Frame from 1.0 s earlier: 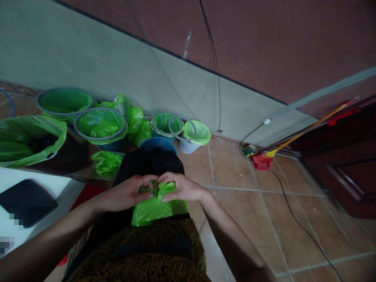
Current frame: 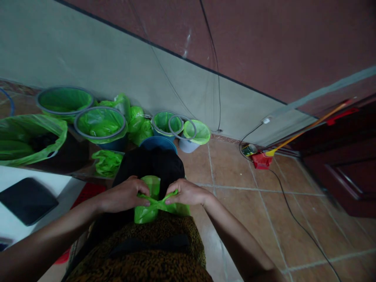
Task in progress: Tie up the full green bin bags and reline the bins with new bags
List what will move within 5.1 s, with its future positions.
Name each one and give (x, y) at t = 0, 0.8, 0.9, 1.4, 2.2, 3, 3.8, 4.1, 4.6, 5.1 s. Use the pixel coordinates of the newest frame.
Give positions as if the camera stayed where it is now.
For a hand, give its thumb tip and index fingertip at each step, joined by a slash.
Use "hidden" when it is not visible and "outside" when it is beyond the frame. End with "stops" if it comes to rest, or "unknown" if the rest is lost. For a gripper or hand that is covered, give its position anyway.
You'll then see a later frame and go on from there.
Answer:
left hand: (150, 204)/(145, 207) (154, 214)/(150, 216) (152, 214)/(147, 216) (150, 212)/(145, 214) (144, 214)/(149, 214) (148, 212)/(147, 216) (143, 212)/(149, 215) (143, 214)/(153, 211) (153, 206)/(149, 216) (155, 206)/(151, 216)
right hand: (164, 206)/(165, 204) (160, 216)/(166, 213) (160, 217)/(167, 213) (160, 216)/(166, 214) (162, 217)/(159, 210) (164, 213)/(167, 214) (160, 214)/(163, 215) (162, 213)/(163, 214) (157, 211)/(158, 214) (157, 207)/(157, 211)

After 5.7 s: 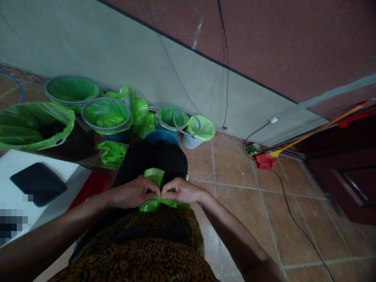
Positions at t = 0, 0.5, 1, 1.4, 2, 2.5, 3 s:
green bin bag: (170, 203) (170, 199) (170, 198) (171, 196) (174, 197) (174, 194) (173, 193)
left hand: (158, 197)/(156, 206) (155, 204)/(153, 204) (149, 202)/(149, 206) (154, 203)/(155, 204) (151, 203)/(153, 202) (157, 194)/(156, 197) (151, 197)/(154, 203)
right hand: (161, 200)/(163, 203) (162, 206)/(164, 205) (165, 205)/(169, 205) (169, 209)/(164, 202) (168, 196)/(171, 198) (165, 185)/(167, 191) (169, 183)/(169, 189)

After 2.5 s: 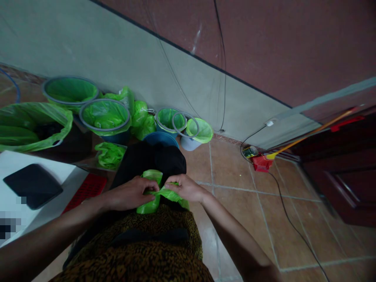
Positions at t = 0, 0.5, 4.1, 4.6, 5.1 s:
green bin bag: (173, 196) (171, 195) (167, 173) (157, 153) (166, 136)
roll of green bin bags: (152, 177) (151, 180) outside hidden hidden
left hand: (156, 196)/(155, 199) (149, 200)/(153, 205) (55, 175)/(40, 151) (157, 132)/(158, 133) (154, 133)/(150, 132)
right hand: (164, 187)/(165, 193) (168, 185)/(167, 191) (132, 118)/(129, 116) (174, 124)/(168, 130) (189, 130)/(185, 136)

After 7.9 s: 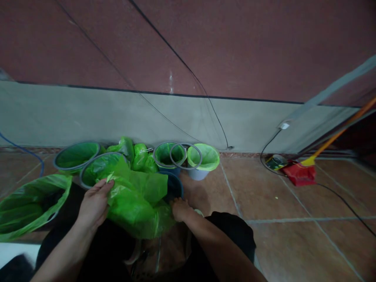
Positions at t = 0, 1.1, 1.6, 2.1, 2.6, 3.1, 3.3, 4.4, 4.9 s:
green bin bag: (136, 201) (158, 196) (153, 178) (159, 187) (159, 184) (161, 186) (160, 184) hidden (164, 194)
right hand: (172, 216)/(168, 206) (158, 192)/(161, 189) unknown

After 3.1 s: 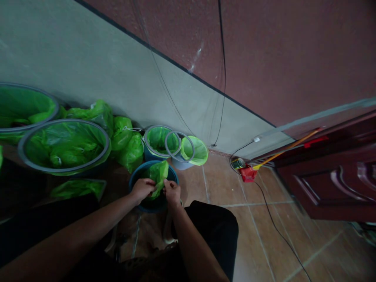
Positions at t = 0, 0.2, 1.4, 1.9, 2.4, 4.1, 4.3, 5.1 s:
green bin bag: (159, 178) (159, 176) hidden (157, 185) (156, 191) (155, 190) (152, 195) (153, 197)

